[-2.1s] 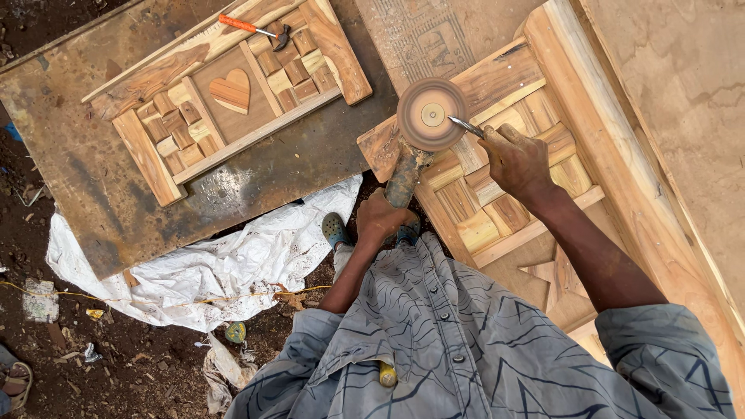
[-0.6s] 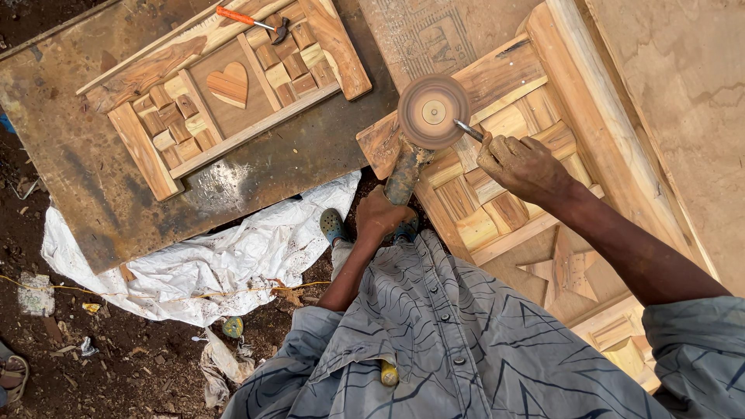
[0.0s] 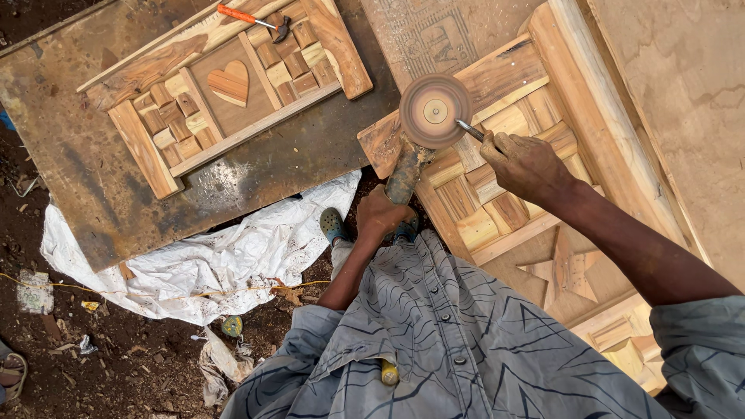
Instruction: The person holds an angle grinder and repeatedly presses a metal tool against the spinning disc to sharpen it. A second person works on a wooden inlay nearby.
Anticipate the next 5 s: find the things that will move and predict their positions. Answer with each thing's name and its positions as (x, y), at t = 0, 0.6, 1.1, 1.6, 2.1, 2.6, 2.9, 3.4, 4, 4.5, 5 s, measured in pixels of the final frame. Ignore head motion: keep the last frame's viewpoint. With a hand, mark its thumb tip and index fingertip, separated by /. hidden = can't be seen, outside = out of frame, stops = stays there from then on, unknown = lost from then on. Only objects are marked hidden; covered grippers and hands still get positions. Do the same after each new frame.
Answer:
right hand: (498, 155)/(487, 147) (486, 140)/(492, 140) (487, 135)/(498, 140) (493, 132)/(495, 145) (497, 131)/(496, 153) (502, 131)/(499, 149) (489, 136)/(494, 157) (484, 140)/(491, 147) (482, 145)/(488, 144) (480, 143)/(487, 143) (477, 141)/(481, 148)

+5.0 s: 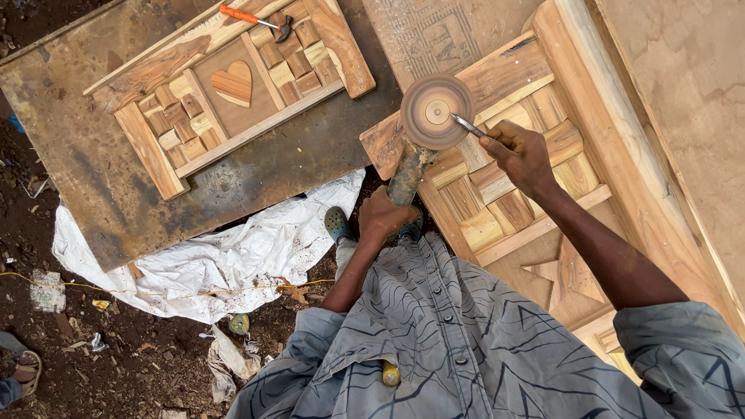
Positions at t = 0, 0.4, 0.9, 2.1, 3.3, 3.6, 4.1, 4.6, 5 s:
metal carving chisel: (476, 132) (476, 135) (474, 141) (483, 123) (482, 112) (483, 114) stops
right hand: (482, 141)/(485, 148) (484, 136)/(485, 155) (483, 134)/(488, 157) (490, 125)/(500, 146) (491, 120)/(495, 128) (491, 124)/(492, 128) (494, 126)/(498, 124) stops

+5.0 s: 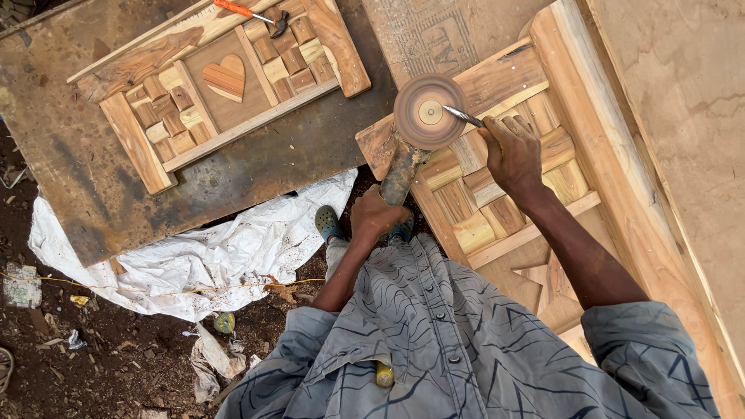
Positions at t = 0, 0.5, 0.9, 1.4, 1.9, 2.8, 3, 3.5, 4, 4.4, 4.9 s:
metal carving chisel: (471, 120) (476, 123) (476, 129) (477, 134) (474, 123) (476, 127) (477, 129) (476, 127) (469, 132) (482, 152) (575, 116)
right hand: (483, 129)/(487, 121) (488, 132)/(491, 125) (486, 137)/(490, 139) (486, 143)/(490, 143) (486, 128)/(482, 146) (482, 133)/(490, 144) (485, 140)/(490, 139) (485, 140)/(491, 130) (479, 142)/(481, 144) (491, 162)/(492, 166) (579, 135)/(560, 134)

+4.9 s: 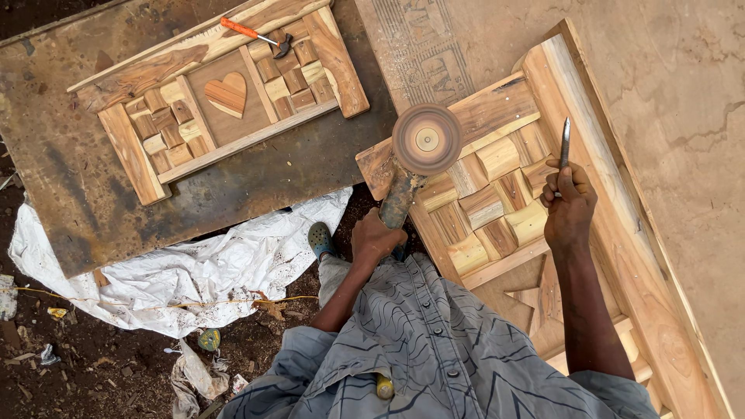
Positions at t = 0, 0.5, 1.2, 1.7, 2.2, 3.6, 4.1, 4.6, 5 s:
metal carving chisel: (565, 149) (525, 115) outside outside (549, 39) hidden hidden hidden (519, 129)
right hand: (568, 167)/(551, 166) (538, 135)/(526, 131) outside outside (570, 41)/(557, 54) unknown

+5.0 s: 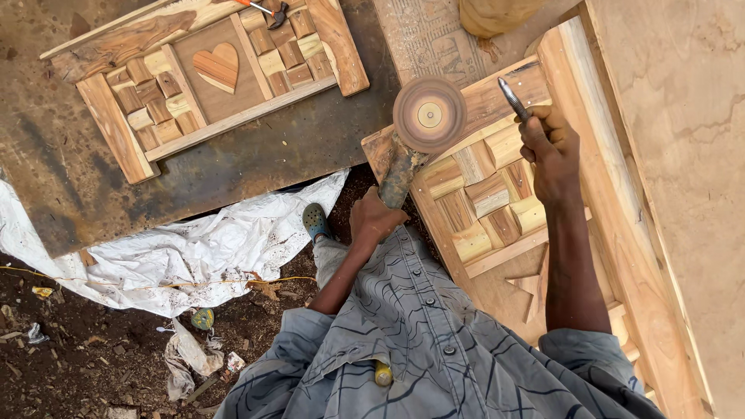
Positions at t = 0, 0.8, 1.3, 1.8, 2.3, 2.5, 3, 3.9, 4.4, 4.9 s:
metal carving chisel: (516, 105) (469, 129) (467, 135) (466, 136) (463, 135) (464, 134) (462, 131) (460, 122) (460, 125) (456, 132)
right hand: (534, 113)/(526, 111) (484, 132)/(480, 156) (480, 136)/(477, 160) (476, 136)/(475, 160) (475, 137)/(473, 157) (473, 137)/(475, 151) (469, 141)/(474, 139) (470, 128)/(471, 135) (473, 128)/(472, 151) (471, 130)/(471, 153)

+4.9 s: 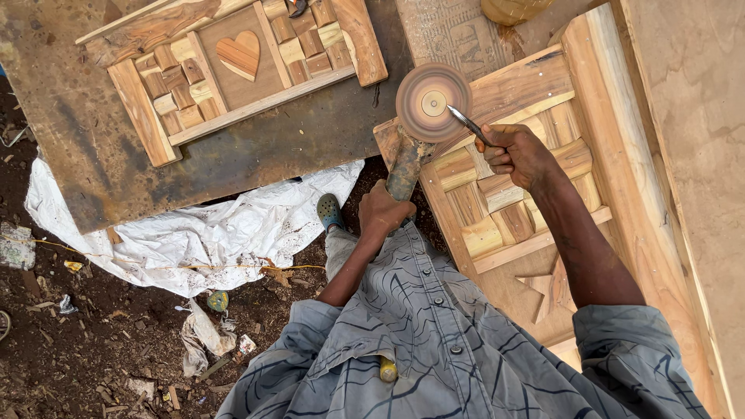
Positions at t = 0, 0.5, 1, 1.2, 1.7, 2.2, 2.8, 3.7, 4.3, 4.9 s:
metal carving chisel: (470, 125) (476, 129) (480, 118) (475, 123) (479, 119) (485, 114) (477, 124) stops
right hand: (485, 123)/(484, 147) (489, 126)/(491, 148) (492, 121)/(494, 145) (489, 123)/(493, 148) (486, 120)/(497, 137) (493, 121)/(504, 130) (496, 141)/(491, 133) (503, 140)/(500, 127) (492, 132)/(500, 140) (492, 127)/(493, 149)

